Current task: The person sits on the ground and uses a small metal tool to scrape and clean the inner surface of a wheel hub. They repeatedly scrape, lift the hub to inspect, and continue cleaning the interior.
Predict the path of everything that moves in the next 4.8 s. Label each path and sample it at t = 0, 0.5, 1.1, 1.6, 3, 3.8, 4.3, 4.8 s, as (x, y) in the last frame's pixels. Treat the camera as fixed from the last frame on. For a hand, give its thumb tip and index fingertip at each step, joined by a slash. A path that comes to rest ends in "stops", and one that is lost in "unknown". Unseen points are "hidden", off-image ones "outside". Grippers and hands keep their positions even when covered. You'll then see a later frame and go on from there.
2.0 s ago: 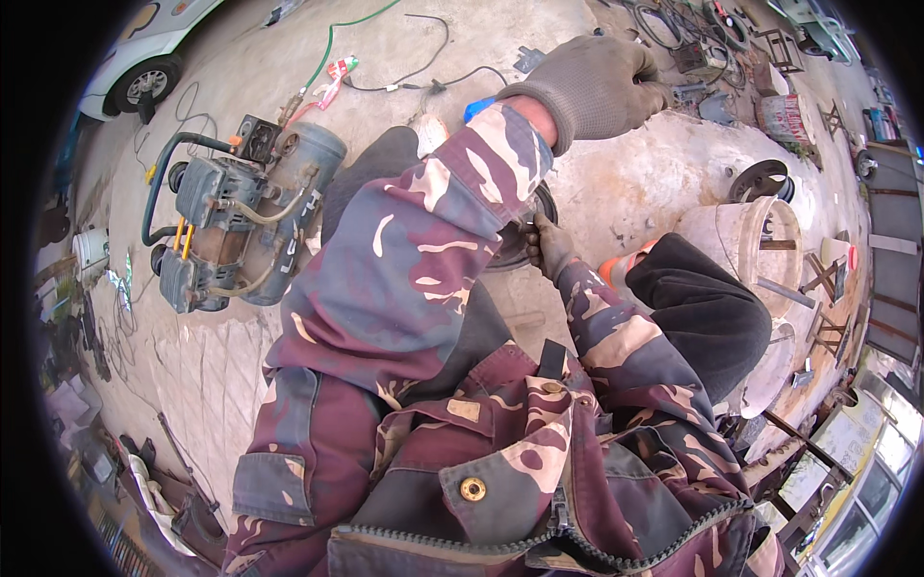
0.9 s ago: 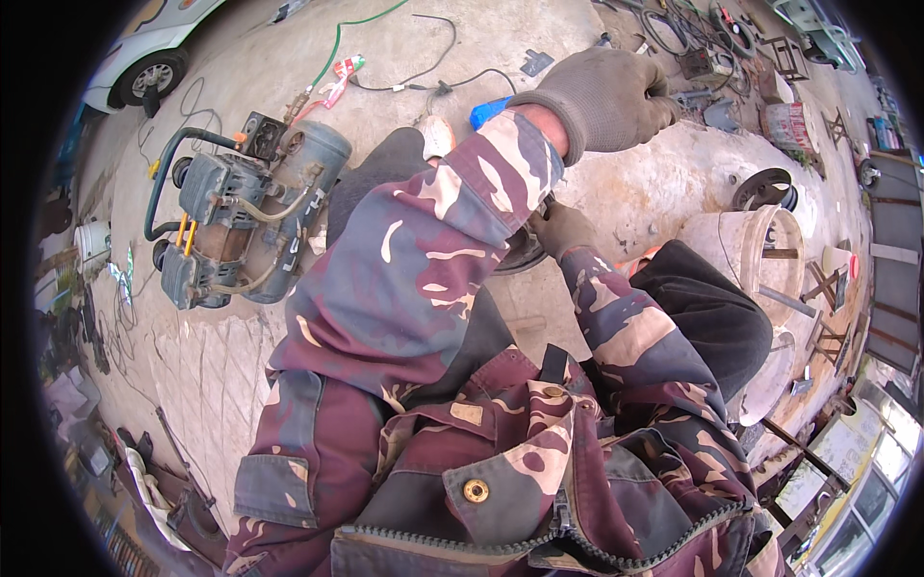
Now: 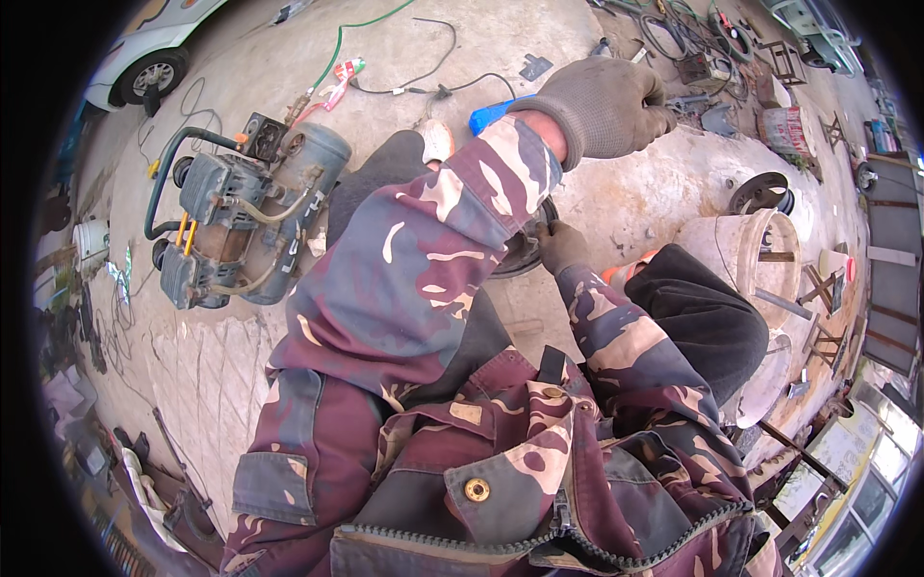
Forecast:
cigarette: hidden hidden hidden hidden (656, 138) (635, 138) stops
left hand: (669, 120)/(645, 105) (668, 124)/(649, 110) (668, 120)/(645, 103) (669, 132)/(650, 116) (656, 151)/(644, 135) (643, 149)/(629, 132) stops
right hand: (535, 224)/(546, 235) (534, 223)/(550, 235) (535, 220)/(546, 230) (540, 217)/(547, 229) (556, 212)/(550, 224) (543, 214)/(531, 236) (533, 222)/(545, 215) (543, 206)/(530, 226)

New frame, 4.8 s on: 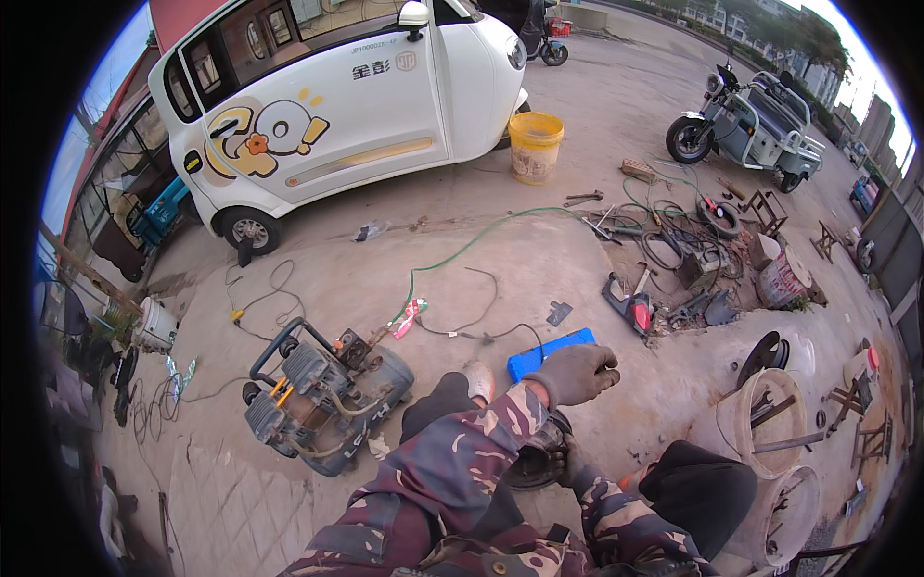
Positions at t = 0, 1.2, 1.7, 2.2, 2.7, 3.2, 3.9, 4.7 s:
right hand: (566, 430)/(554, 447) (558, 436)/(559, 455) (553, 449)/(569, 453) (559, 445)/(568, 453) (557, 446)/(567, 453) (561, 439)/(547, 451) (562, 437)/(554, 450) (557, 445)/(570, 452)

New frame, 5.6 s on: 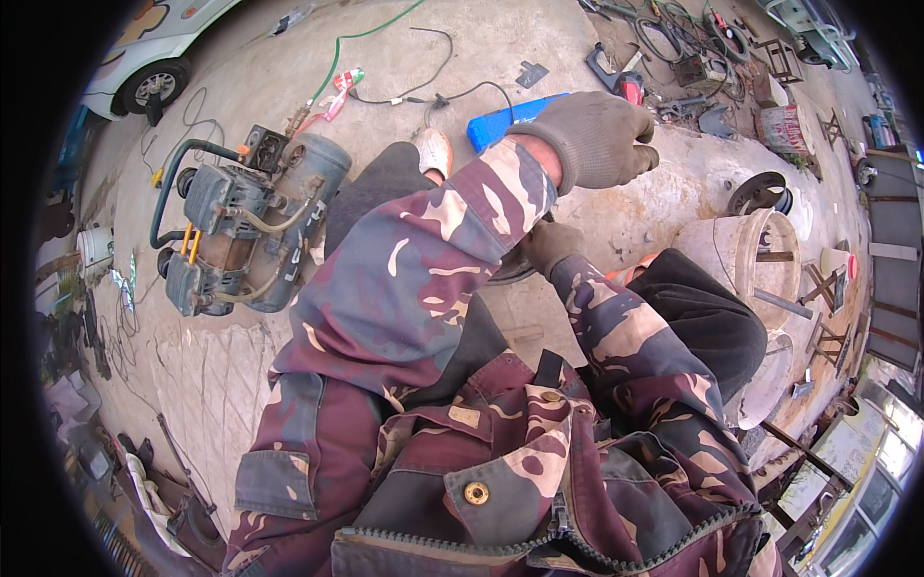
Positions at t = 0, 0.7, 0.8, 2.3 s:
left hand: (651, 158)/(633, 136) (648, 163)/(633, 141) (647, 164)/(635, 141) (605, 79)/(590, 63)
right hand: (522, 229)/(535, 235) (537, 222)/(539, 238) (537, 222)/(539, 237) (564, 209)/(545, 220)

